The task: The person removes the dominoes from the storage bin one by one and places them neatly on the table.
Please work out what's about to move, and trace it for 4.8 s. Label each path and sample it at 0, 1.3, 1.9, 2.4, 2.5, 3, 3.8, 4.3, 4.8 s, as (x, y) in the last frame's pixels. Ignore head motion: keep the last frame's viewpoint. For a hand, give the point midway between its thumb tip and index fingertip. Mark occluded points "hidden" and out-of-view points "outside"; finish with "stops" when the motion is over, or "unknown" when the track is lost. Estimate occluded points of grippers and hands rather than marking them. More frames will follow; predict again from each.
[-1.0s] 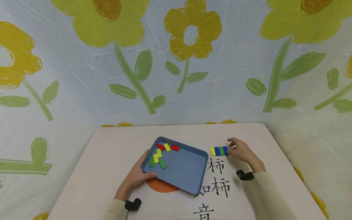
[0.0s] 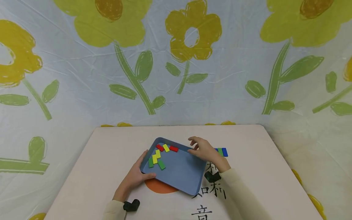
green domino: (161, 164) (161, 163) (160, 164) (167, 158) (172, 156) (189, 146) (211, 145) (223, 148) (231, 150)
right hand: (188, 146) (161, 165) (160, 167) (167, 160) (171, 157) (189, 148) (212, 147) (225, 149) (232, 152)

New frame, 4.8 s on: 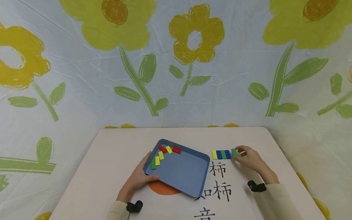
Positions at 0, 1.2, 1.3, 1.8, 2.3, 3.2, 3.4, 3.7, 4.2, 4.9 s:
red domino: (177, 150) (177, 150) (177, 150) (177, 150) (177, 150) (177, 150) (177, 150) (177, 150) (177, 152) (175, 158)
right hand: (236, 154) (235, 156) (235, 156) (236, 154) (229, 147) (195, 144) (188, 148) (179, 153) (176, 157) (175, 159)

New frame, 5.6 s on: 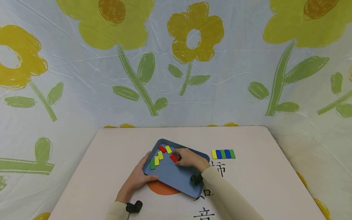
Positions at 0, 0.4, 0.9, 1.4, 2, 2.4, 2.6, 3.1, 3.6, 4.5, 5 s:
red domino: (174, 158) (174, 158) (174, 158) (175, 157) (180, 152) (188, 150) (194, 148) (203, 146) (210, 148) (223, 150) (235, 151)
right hand: (173, 160) (173, 160) (173, 160) (174, 160) (180, 154) (189, 151) (193, 150) (204, 148) (210, 150) (224, 153) (237, 153)

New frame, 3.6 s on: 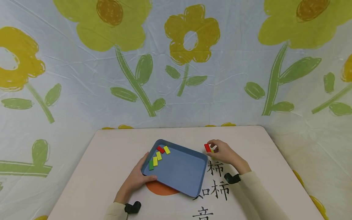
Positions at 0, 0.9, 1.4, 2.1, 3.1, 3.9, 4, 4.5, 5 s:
red domino: (208, 148) (221, 150) (233, 150) (235, 153) stops
right hand: (208, 150) (222, 152) (234, 153) (236, 156) (236, 155) (239, 153) (239, 150) (217, 140) (189, 143)

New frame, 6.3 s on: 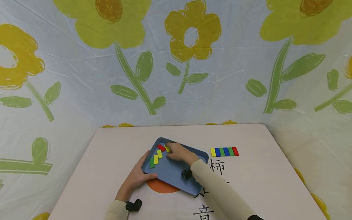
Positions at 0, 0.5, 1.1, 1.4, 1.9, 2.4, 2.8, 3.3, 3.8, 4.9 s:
yellow domino: (168, 149) (167, 149) (168, 151) (168, 151) (170, 152) (177, 152) (183, 148) (191, 144) (203, 142) (220, 146)
right hand: (166, 151) (166, 152) (167, 152) (167, 153) (169, 154) (175, 153) (182, 150) (190, 146) (203, 143) (220, 147)

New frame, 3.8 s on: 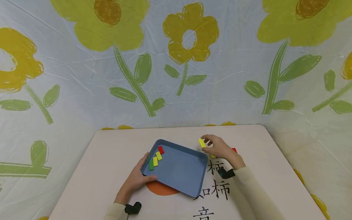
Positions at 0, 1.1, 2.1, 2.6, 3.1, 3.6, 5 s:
yellow domino: (202, 143) (219, 147) (239, 149) stops
right hand: (202, 145) (220, 148) (239, 151) (241, 154) (241, 154) (241, 154) (207, 143)

